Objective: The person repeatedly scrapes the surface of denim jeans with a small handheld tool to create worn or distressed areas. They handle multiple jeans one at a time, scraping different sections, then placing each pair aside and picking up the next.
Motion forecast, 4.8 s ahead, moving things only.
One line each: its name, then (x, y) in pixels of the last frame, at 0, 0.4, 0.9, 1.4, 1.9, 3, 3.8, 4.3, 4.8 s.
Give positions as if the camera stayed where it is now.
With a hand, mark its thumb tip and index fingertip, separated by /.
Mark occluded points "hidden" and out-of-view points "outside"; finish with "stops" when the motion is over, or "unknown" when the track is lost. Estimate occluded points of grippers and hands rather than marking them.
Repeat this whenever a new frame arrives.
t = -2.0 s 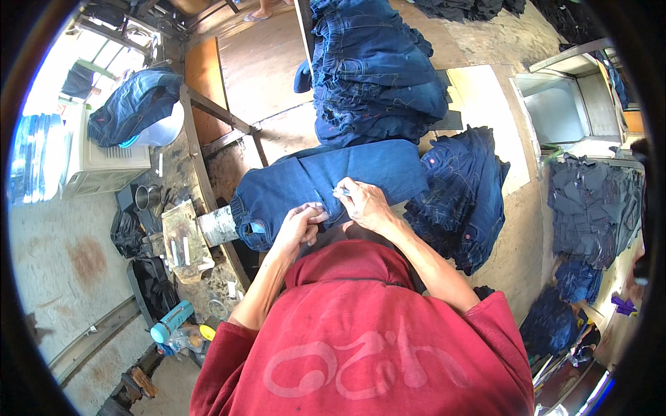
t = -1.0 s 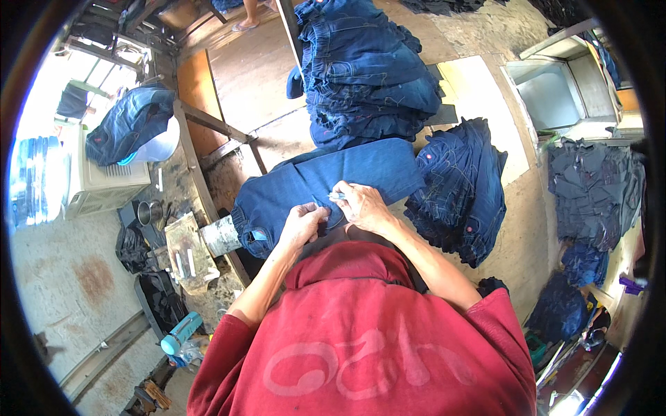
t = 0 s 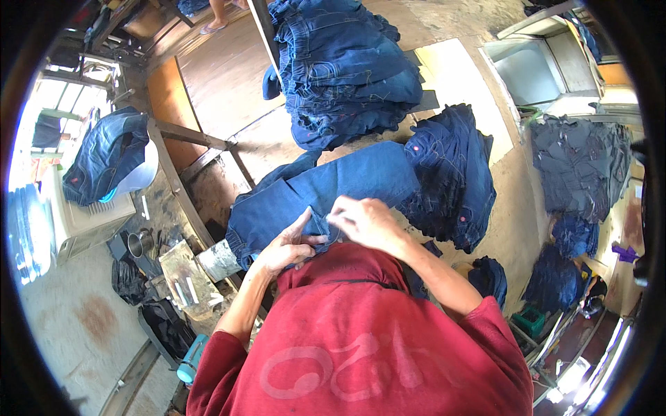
blue denim jeans: (317, 196) (313, 209) (309, 203) (476, 100) (339, 49) stops
blue denim jeans: (453, 175) (453, 175) (453, 175) (453, 175) (453, 175) (446, 164) (306, 201) (355, 173) (338, 189)
small scraping tool: (333, 218) (409, 166) (447, 159) (585, 160) (493, 181) (460, 176) (408, 183) (363, 199) (286, 226)
left hand: (306, 255)/(307, 208) (248, 221)/(237, 209) (254, 209)/(243, 211) (465, 40)/(459, 36) (295, 35)/(268, 37) (451, 145)/(456, 157) (221, 207)/(206, 213) (389, 203)/(388, 171) (408, 207)/(407, 185)
right hand: (334, 211)/(342, 208) (401, 165)/(403, 166) (435, 151)/(443, 160) (584, 140)/(582, 142) (483, 196)/(491, 180) (448, 181)/(463, 166) (422, 163)/(398, 170) (498, 138)/(501, 147) (292, 215)/(290, 213)

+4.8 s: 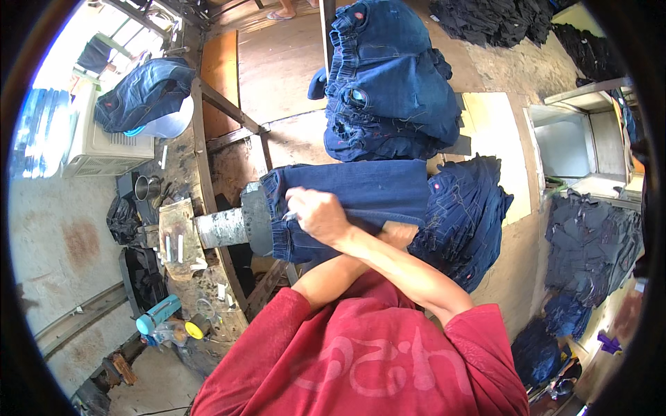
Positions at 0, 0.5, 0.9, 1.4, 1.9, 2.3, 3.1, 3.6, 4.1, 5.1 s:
blue denim jeans: (352, 203) (391, 200) (333, 214) (348, 216) (344, 220) (342, 216) (347, 220) (347, 220) (346, 223) (340, 220)
small scraping tool: (290, 215) (550, 175) (454, 203) (364, 198) (361, 215) (359, 189) (363, 202) (366, 194) (366, 196) (466, 208)
left hand: (413, 238)/(418, 216) (360, 209)/(354, 179) (312, 198)/(290, 161) (384, 164)/(364, 156) (377, 149)/(374, 138) (377, 149)/(374, 138) (375, 151)/(373, 139) (376, 151)/(373, 140) (375, 152)/(372, 142) (308, 202)/(301, 187)
right hand: (300, 206)/(299, 204) (516, 153)/(522, 151) (450, 207)/(454, 206) (362, 207)/(364, 198) (359, 220)/(361, 212) (358, 195)/(359, 193) (362, 201)/(364, 206) (365, 200)/(366, 203) (366, 202)/(367, 203) (456, 197)/(455, 209)

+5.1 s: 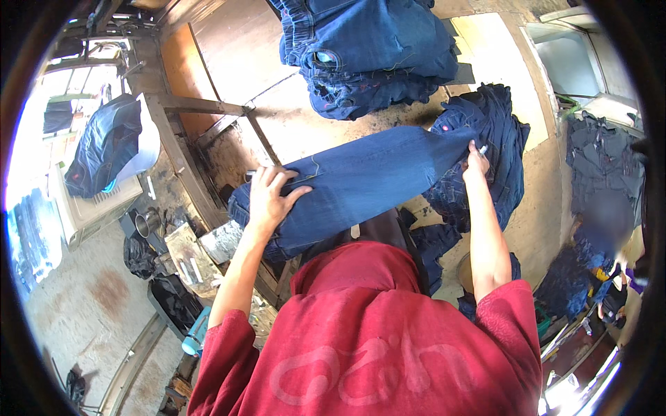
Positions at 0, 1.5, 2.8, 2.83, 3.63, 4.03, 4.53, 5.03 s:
blue denim jeans: (349, 187) (323, 181) (325, 180) stops
small scraping tool: (482, 151) (311, 184) (317, 192) (316, 191) (319, 194) (323, 192) (321, 192) (313, 179)
left hand: (303, 191)/(291, 177) (311, 177)/(309, 162) (313, 168)/(304, 162) (313, 168)/(304, 161) stops
right hand: (469, 139)/(469, 153) (311, 193)/(313, 193) (315, 197)/(319, 199) (314, 198)/(318, 200) (319, 198)/(320, 200) (322, 199)/(323, 201) (321, 198)/(323, 200) (312, 188)/(313, 187)

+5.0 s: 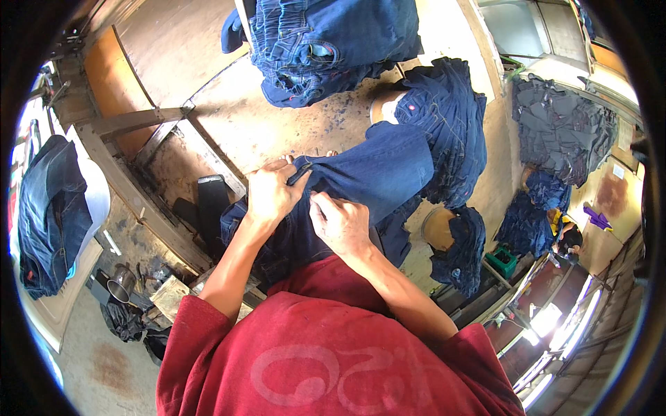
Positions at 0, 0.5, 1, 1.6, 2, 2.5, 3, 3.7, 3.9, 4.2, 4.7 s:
blue denim jeans: (329, 189) (324, 192) (326, 198) (338, 214) (333, 209) (333, 220) (331, 223) (328, 221) (327, 219) (328, 220) (339, 240)
small scraping tool: (314, 194) (339, 203) (391, 218) (408, 242) (372, 214) (370, 231) (367, 237) (362, 236) (362, 235) (363, 236) (332, 296)
left hand: (306, 174)/(292, 175) (297, 185)/(276, 167) (285, 264)/(275, 246) (313, 279)/(316, 253) (326, 278)/(330, 255) (309, 298)/(313, 263) (302, 301)/(303, 266) stops
right hand: (315, 204)/(316, 203) (338, 206)/(339, 195) (388, 219)/(386, 212) (405, 241)/(404, 235) (353, 209)/(359, 225) (354, 228)/(356, 239) (352, 235)/(354, 244) (348, 234)/(349, 243) (347, 234)/(350, 243) (346, 235)/(350, 242) (332, 297)/(342, 296)

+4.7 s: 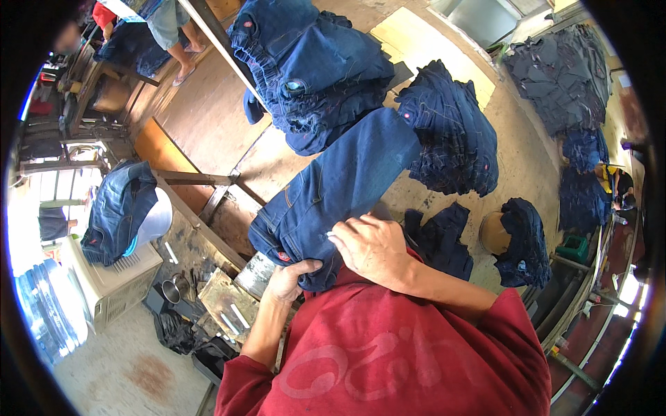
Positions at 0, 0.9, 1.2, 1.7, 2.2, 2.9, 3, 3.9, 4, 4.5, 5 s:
blue denim jeans: (333, 192) (330, 195) (333, 196) (331, 195) (331, 187) (342, 178) (342, 179) (346, 179) stops
small scraping tool: (332, 235) (349, 200) (349, 244) (366, 212) (387, 151) (394, 155) (394, 156) (400, 159) stops
left hand: (318, 267)/(317, 240) (314, 264)/(315, 236) (311, 271)/(318, 248) (291, 258)/(296, 243) (272, 223)/(245, 261) (370, 183)/(360, 186) (388, 177)/(374, 174) (379, 179)/(383, 182) stops
right hand: (333, 237)/(342, 235) (351, 205)/(355, 202) (344, 248)/(351, 244) (365, 213)/(373, 213) (382, 162)/(383, 146) (392, 155)/(392, 151) (393, 158)/(392, 153) (398, 160)/(397, 156) stops

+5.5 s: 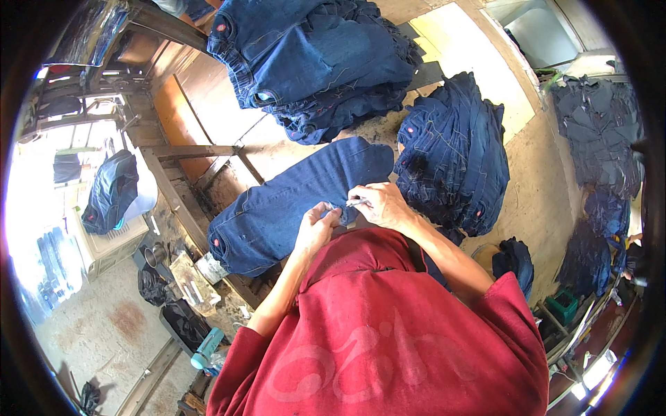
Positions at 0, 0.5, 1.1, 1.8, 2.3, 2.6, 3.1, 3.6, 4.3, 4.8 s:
blue denim jeans: (297, 202) (299, 201) (301, 207) (318, 189) (331, 180) (345, 146) (296, 201) (294, 213) (284, 201) (283, 202)
small scraping tool: (357, 202) (358, 204) hidden hidden hidden hidden hidden (328, 220) (274, 206) (281, 216)
left hand: (332, 213)/(335, 216) (323, 220)/(328, 220) (220, 218)/(219, 214) (294, 226)/(304, 227) (347, 169)/(357, 177) (313, 115)/(343, 110) (268, 253)/(276, 242) (213, 230)/(201, 226) (294, 151)/(284, 157) (292, 148)/(285, 160)
right hand: (354, 204)/(353, 197) (353, 204)/(353, 199) (388, 175)/(390, 187) (434, 135)/(429, 153) (332, 236)/(359, 226) (357, 192)/(380, 184) (271, 278)/(282, 261) (320, 229)/(332, 226) (277, 212)/(274, 208) (283, 223)/(281, 218)

